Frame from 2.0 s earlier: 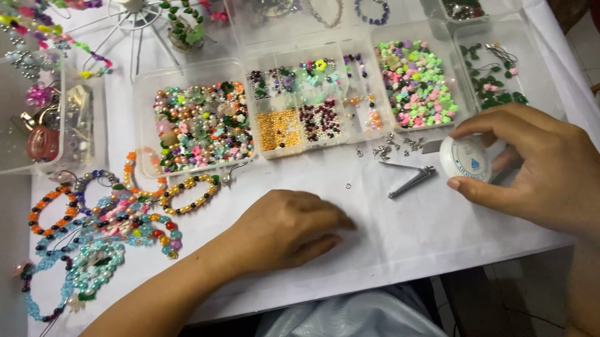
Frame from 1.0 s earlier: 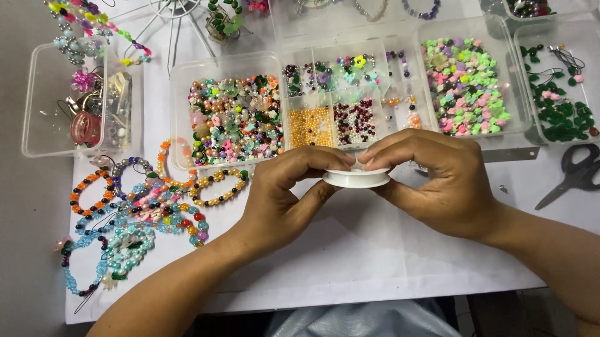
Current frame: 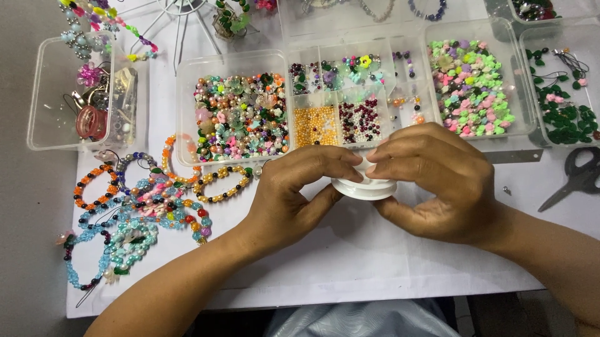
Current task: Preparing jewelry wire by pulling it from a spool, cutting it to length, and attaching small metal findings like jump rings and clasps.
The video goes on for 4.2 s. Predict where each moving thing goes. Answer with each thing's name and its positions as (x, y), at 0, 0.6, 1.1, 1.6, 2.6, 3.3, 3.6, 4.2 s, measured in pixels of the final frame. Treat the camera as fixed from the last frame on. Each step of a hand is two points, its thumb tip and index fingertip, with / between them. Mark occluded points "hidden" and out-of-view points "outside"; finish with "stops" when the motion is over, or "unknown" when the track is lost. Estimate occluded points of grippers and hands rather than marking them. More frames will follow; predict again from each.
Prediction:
white wire spool: (364, 183) (370, 166) (383, 176) (483, 134) (564, 248) (532, 236) (534, 228) hidden
length of thin clear wire: hidden hidden hidden hidden (338, 206) (367, 228) (392, 227) (394, 221)
left hand: (349, 181)/(357, 177) (346, 186)/(351, 157) (362, 198)/(361, 184) (343, 174)/(341, 153) (318, 200)/(307, 204) (273, 221)/(273, 218) (273, 228)/(268, 219) (248, 209)/(251, 213)
right hand: (364, 188)/(374, 172) (379, 181)/(379, 161) (386, 199)/(402, 179) (456, 155)/(498, 92) (550, 263)/(538, 220) (515, 260)/(514, 219) (508, 243)/(522, 201) (459, 207)/(457, 183)

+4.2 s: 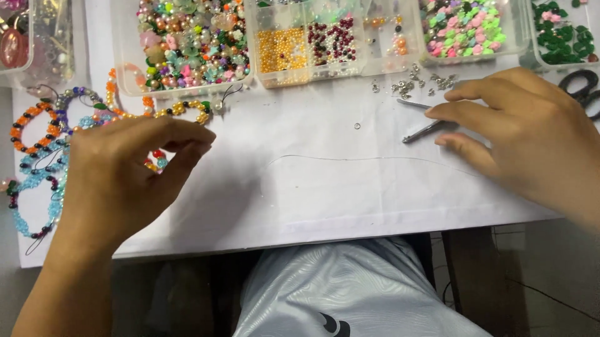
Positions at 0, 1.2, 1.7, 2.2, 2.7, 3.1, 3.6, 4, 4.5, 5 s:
metal nail clipper: (424, 124) (524, 129) (515, 138) (471, 133) (450, 131) (469, 130) (454, 131) (439, 131) (437, 131) (435, 128)
length of thin clear wire: (370, 158) hidden hidden hidden hidden hidden (348, 177) (348, 174) (346, 174) (342, 172)
left hand: (201, 139)/(204, 142) (400, 136)/(397, 157) (387, 149)/(374, 153) (403, 132)/(394, 142) (393, 136)/(390, 147) (387, 133)/(387, 146) (404, 150)/(407, 156) (397, 145)/(400, 158) (391, 144)/(397, 159) (393, 144)/(402, 155)
right hand: (438, 139)/(438, 111) (541, 132)/(529, 122) (515, 148)/(524, 70) (464, 158)/(485, 86) (445, 155)/(458, 88) (459, 150)/(488, 84) (451, 158)/(462, 85) (439, 159)/(438, 91) (441, 151)/(437, 92) (430, 144)/(442, 99)

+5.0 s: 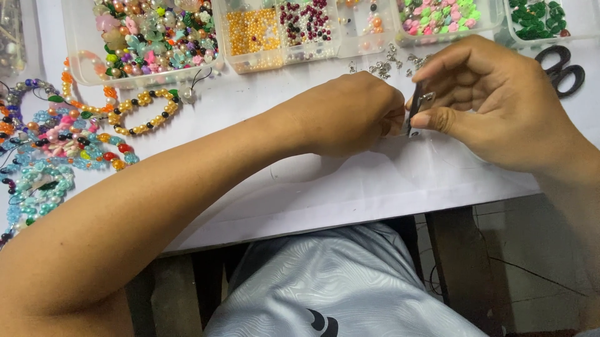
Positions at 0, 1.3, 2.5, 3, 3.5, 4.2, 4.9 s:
metal nail clipper: (415, 109) (425, 99) stops
length of thin clear wire: (323, 159) (259, 124) (312, 141) (329, 145) (324, 154) (317, 168) (313, 175)
left hand: (374, 128)/(384, 138) (171, 79)/(162, 64) (230, 151)/(224, 137) (234, 159)/(240, 157) (326, 184)/(331, 139) (309, 74)/(300, 75) (325, 110)/(332, 91)
right hand: (411, 125)/(421, 78) (332, 147)/(309, 161) (442, 104)/(438, 102) (467, 95)/(477, 97) (351, 171)/(363, 164) (357, 79)/(362, 68) (339, 105)/(333, 122)

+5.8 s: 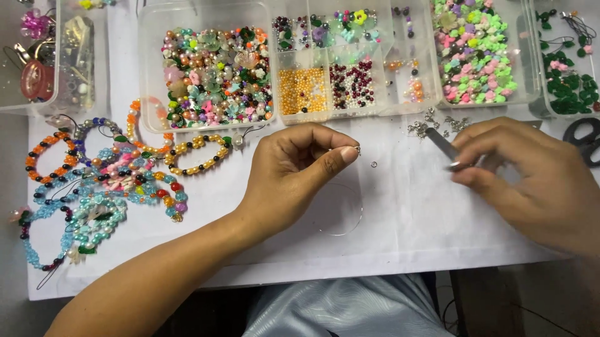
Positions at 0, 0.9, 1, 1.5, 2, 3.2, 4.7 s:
metal nail clipper: (450, 153) (391, 129) (392, 130) (391, 141) (400, 149) (397, 181) (411, 169)
small silver clasp finding: (358, 150) (351, 148) (351, 149) (353, 155) (357, 165) (360, 161) (359, 165)
left hand: (351, 151)/(353, 150) (345, 148)/(345, 153) (345, 150)/(346, 153) (347, 153)/(347, 162) (353, 162)/(354, 169) (356, 162)/(351, 164) (353, 170)/(359, 168)
right hand: (456, 176)/(459, 166) (389, 147)/(405, 63) (390, 150)/(403, 64) (389, 160)/(399, 81) (387, 170)/(416, 122) (359, 158)/(366, 156) (359, 172)/(368, 162)

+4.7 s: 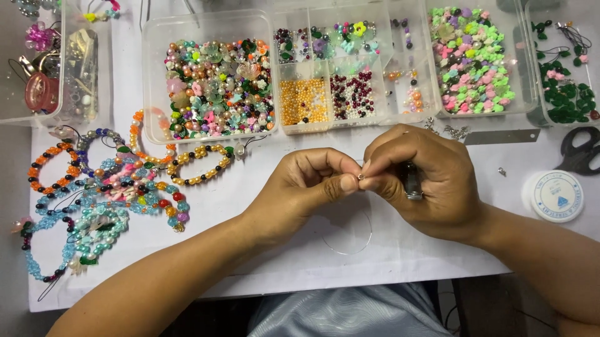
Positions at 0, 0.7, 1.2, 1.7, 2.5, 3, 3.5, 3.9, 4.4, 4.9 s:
metal nail clipper: (412, 182) (418, 177) (405, 141) (404, 163) (401, 167) (406, 173) (408, 178) (402, 157) (396, 151) (395, 150)
length of thin clear wire: (366, 242) (361, 235) (358, 231) (344, 209) hidden hidden hidden hidden hidden hidden
small silver clasp finding: (360, 177) (360, 174) (358, 166) (351, 158) (358, 173) (362, 178) (366, 186) (367, 188) (365, 184) (364, 182)
left hand: (354, 181)/(359, 179) (354, 173)/(358, 175) (351, 166)/(354, 170) (345, 160)/(347, 158) (347, 167)/(353, 171) (352, 174)/(353, 174) (357, 182)/(360, 182) stops
right hand: (360, 184)/(369, 173) (359, 179)/(367, 169) (392, 151)/(378, 137) (405, 193)/(433, 103) (408, 190)/(424, 108) (405, 187)/(438, 128) (408, 197)/(431, 163) (408, 155)/(430, 116) (403, 138)/(403, 112) (403, 143)/(404, 109)

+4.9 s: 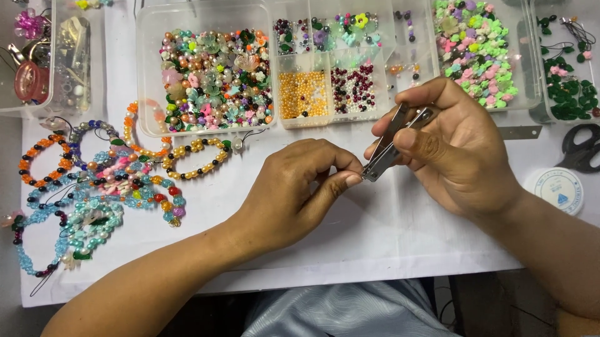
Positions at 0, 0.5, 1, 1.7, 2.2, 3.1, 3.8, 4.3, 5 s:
metal nail clipper: (396, 144) (403, 148) (397, 148) (444, 141) (415, 130) (389, 173) (390, 177) (420, 304) (442, 166)
length of thin clear wire: hidden (361, 214) (361, 205) (361, 192) (354, 202) hidden hidden hidden (356, 184)
small silver clasp finding: (364, 176) (367, 180) (367, 181) (358, 166) (353, 162) (350, 155) (352, 161) (348, 154) (321, 175)
left hand: (355, 176)/(357, 176) (359, 178)/(361, 184) (357, 179)/(357, 179) (350, 166)/(348, 169) (348, 160)/(347, 168) (341, 153)/(346, 159) (345, 159)/(350, 165) (342, 152)/(343, 159) (318, 172)/(325, 177)
right hand: (403, 137)/(405, 102) (408, 137)/(433, 106) (406, 131)/(406, 106) (386, 164)/(419, 103) (389, 157)/(381, 154) (374, 210)/(443, 160) (386, 198)/(443, 173) (423, 324)/(406, 282) (409, 189)/(435, 155)

